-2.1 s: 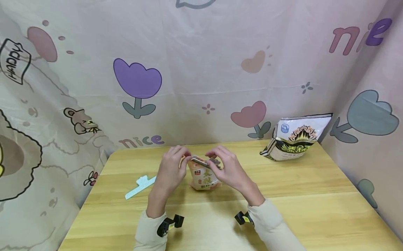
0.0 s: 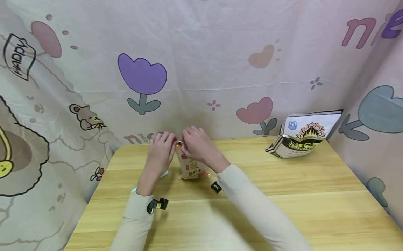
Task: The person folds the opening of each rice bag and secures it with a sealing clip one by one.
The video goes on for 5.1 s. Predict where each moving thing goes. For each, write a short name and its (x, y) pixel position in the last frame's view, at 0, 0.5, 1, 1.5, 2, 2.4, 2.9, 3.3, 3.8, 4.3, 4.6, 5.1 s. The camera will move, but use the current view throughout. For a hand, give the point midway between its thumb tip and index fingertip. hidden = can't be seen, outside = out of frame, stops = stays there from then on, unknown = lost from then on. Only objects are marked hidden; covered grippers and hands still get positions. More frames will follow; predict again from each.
small orange and white rice bag with metal clip: (191, 164) (178, 155) (170, 152) (170, 151) (171, 151) (176, 149) stops
left hand: (172, 142) (159, 135) (149, 133) (150, 134) (153, 137) (171, 142) (199, 150) (223, 149) (255, 141) (284, 128) (294, 123) (302, 115)
right hand: (180, 143) (167, 135) (158, 133) (164, 134) (189, 147) (208, 155) (230, 153) (251, 148) (285, 141) (314, 126) (325, 120) (323, 115)

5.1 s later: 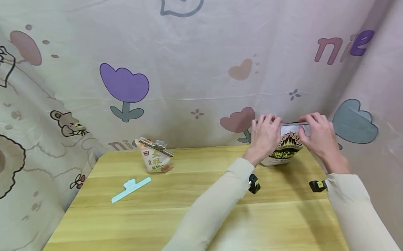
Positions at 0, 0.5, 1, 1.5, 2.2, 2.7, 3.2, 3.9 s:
large white, black and gold rice bag: (287, 144) (287, 145) (288, 147) (280, 150) (259, 161) (237, 170) (218, 178) (200, 182)
left hand: (279, 124) (279, 127) (279, 132) (271, 135) (247, 148) (224, 160) (203, 167) (182, 168)
right hand: (299, 125) (297, 126) (298, 131) (289, 135) (267, 147) (244, 158) (223, 165) (203, 166)

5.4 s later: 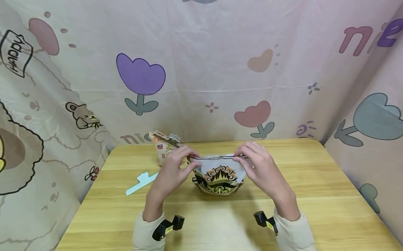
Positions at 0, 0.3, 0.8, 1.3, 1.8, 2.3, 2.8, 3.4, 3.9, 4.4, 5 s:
left hand: (197, 163) (195, 162) (197, 158) (196, 162) (197, 164) (192, 168) (201, 160) (204, 156) (205, 156) (201, 159) (193, 165)
right hand: (231, 160) (232, 160) (237, 154) (224, 157) (203, 158) (206, 155) (202, 158) (207, 156) stops

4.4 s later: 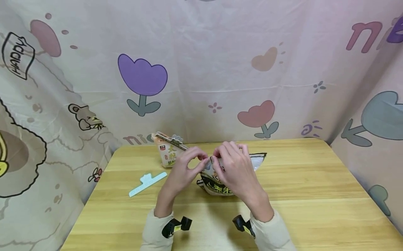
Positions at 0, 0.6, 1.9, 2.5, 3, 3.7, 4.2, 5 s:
left hand: (205, 161) (196, 167) (206, 160) (196, 167) (195, 168) (194, 168) (194, 168) (187, 168)

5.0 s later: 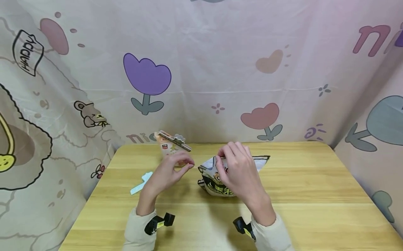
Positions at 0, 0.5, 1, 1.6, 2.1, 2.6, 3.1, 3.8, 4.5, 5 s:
light blue plastic sealing clip: (144, 183) (144, 183) (144, 183) (144, 183) (144, 183) (144, 183) (153, 182) stops
left hand: (189, 167) (164, 162) (153, 166) (150, 167) (150, 169) (148, 170) (144, 173) (143, 174) (145, 172) (147, 174)

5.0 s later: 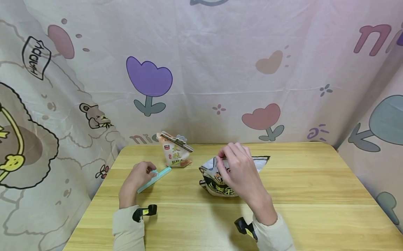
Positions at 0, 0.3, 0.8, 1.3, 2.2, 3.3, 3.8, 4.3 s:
light blue plastic sealing clip: (154, 178) (156, 176) (156, 169) (157, 168) (167, 162) (184, 160) (187, 159) (195, 157)
left hand: (150, 174) (150, 174) (148, 171) (148, 169) (157, 162) (175, 160) (178, 156) (185, 154)

